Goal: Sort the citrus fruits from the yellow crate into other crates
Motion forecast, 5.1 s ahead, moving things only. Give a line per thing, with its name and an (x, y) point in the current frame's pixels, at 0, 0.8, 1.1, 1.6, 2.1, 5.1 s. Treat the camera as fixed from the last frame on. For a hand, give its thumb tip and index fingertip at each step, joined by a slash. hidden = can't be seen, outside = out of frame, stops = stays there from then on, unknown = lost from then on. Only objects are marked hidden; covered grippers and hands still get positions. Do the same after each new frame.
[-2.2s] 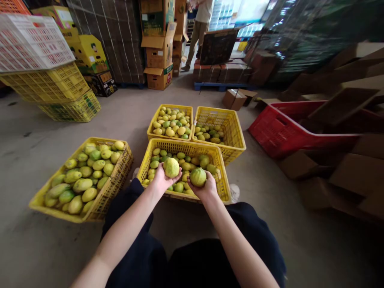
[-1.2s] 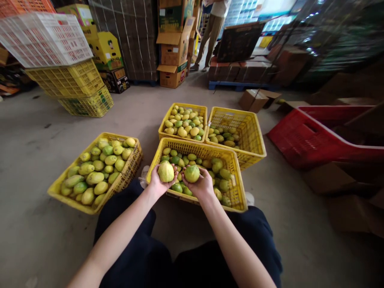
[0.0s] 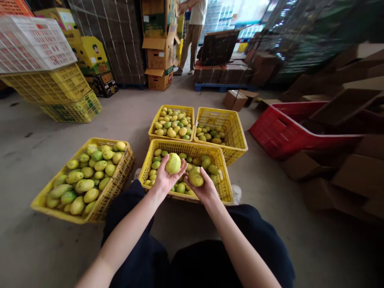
round yellow lemon: (173, 164) (176, 169) (170, 168) (144, 166) (129, 162) hidden
blemished yellow-green lemon: (196, 178) (202, 178) (194, 175) (173, 185) (177, 117) hidden
left hand: (167, 155)/(173, 155) (170, 158)/(174, 153) (165, 160)/(169, 152) (139, 160)/(140, 152) (124, 159)/(125, 151) (150, 173)/(153, 176)
right hand: (197, 168)/(194, 167) (206, 166)/(201, 164) (194, 165)/(194, 162) (174, 177)/(172, 176) (182, 121)/(178, 122) unknown

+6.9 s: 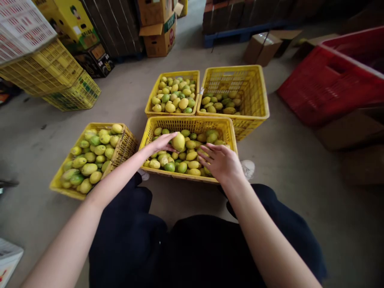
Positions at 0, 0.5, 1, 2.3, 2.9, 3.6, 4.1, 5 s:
oval yellow lemon: (178, 142) (234, 157) (238, 154) (243, 151) (192, 149) (184, 139) (185, 142) (194, 150)
large yellow lemon with green tip: hidden hidden hidden (180, 139) (161, 139) (167, 140) (169, 143) (164, 147)
left hand: (178, 133)/(181, 139) (165, 156)/(163, 159) (177, 154)/(177, 151) (183, 141)/(176, 136) (154, 133)/(169, 135) (159, 134)/(167, 131) (171, 136)/(171, 136) (161, 134)/(169, 134)
right hand: (211, 145)/(211, 144) (239, 141)/(233, 144) (249, 147)/(242, 143) (254, 143)/(251, 141) (195, 140)/(191, 142) (188, 140)/(186, 139) (185, 143)/(185, 139) (195, 137)/(188, 141)

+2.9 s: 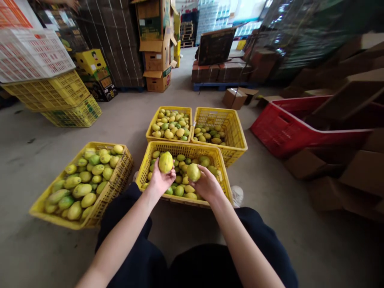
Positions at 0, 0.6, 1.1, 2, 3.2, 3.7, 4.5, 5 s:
oval yellow lemon: (193, 173) (188, 164) (189, 166) (197, 174) (191, 173) (191, 174) (196, 184) (188, 173)
large yellow lemon with green tip: (166, 162) (172, 164) (174, 167) (169, 170) (170, 173) (168, 169) (169, 185) (167, 167)
left hand: (160, 156)/(173, 159) (165, 158)/(172, 156) (177, 161)/(176, 161) (167, 158)/(174, 159) (169, 164)/(173, 157) (166, 160)/(171, 157) (172, 163)/(173, 177) (163, 160)/(169, 153)
right hand: (195, 165)/(192, 167) (192, 166)/(188, 164) (190, 168)/(188, 164) (198, 163)/(191, 166) (192, 164)/(187, 167) (190, 165)/(187, 167) (194, 169)/(190, 177) (194, 166)/(186, 162)

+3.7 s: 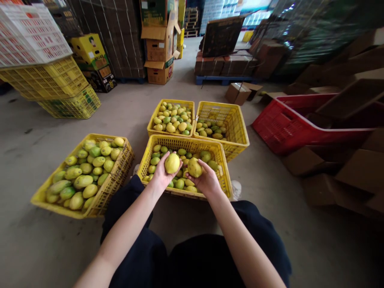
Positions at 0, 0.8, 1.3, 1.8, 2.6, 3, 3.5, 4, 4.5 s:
oval yellow lemon: (195, 168) (202, 178) (193, 167) (199, 167) (180, 162) (171, 160) (172, 167) (173, 168) (173, 170)
large yellow lemon with green tip: (172, 163) (175, 179) (171, 161) (175, 163) (173, 170) (205, 165) (209, 172) (204, 176) (200, 179)
left hand: (170, 153)/(174, 151) (178, 157)/(179, 171) (167, 154)/(173, 147) (169, 155)/(177, 149) (173, 156)/(180, 149) (167, 149)/(175, 149) (171, 150)/(178, 157) (173, 152)/(179, 160) (172, 153)/(178, 163)
right hand: (195, 159)/(191, 161) (200, 163)/(196, 171) (199, 160)/(191, 156) (205, 159)/(200, 155) (163, 175)/(169, 160) (200, 159)/(202, 155) (210, 161)/(206, 162) (209, 159)/(197, 166) (204, 161)/(192, 171)

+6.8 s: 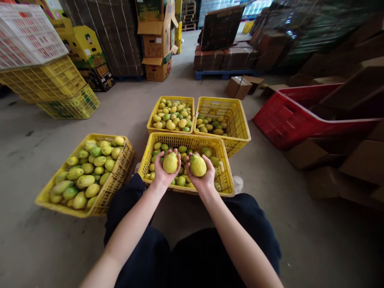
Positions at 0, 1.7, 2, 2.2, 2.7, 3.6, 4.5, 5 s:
large yellow lemon with green tip: (198, 166) (226, 164) (216, 167) (213, 171) (211, 142) hidden hidden hidden
left hand: (166, 153)/(170, 149) (175, 159)/(174, 164) (170, 167)/(172, 173) unknown
right hand: (199, 155)/(197, 154) (229, 159)/(225, 152) (218, 161)/(214, 155) (214, 164)/(211, 160) (217, 140)/(215, 135) (199, 164)/(193, 158) (233, 161)/(233, 156) (235, 161)/(236, 157)

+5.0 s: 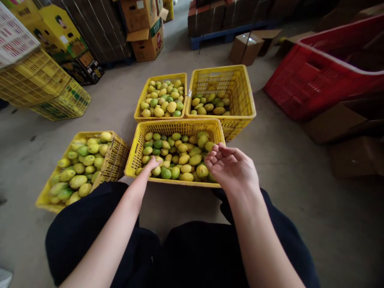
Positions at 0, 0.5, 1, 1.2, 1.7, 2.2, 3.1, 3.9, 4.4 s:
large yellow-green lemon: hidden (167, 150) (189, 153) (195, 149) (191, 151) (182, 157) (179, 155) stops
pale yellow lemon: hidden (159, 163) (168, 168) (158, 167) (158, 143) (164, 155) (163, 152) (156, 149) (156, 151)
right hand: (220, 149)/(222, 143) (204, 146)/(204, 143) (191, 144)/(185, 147) (202, 139)/(189, 144) (185, 150)/(193, 140) (173, 161)/(182, 144) (176, 145)/(181, 144) (166, 162)/(175, 146) (163, 170)/(177, 141)

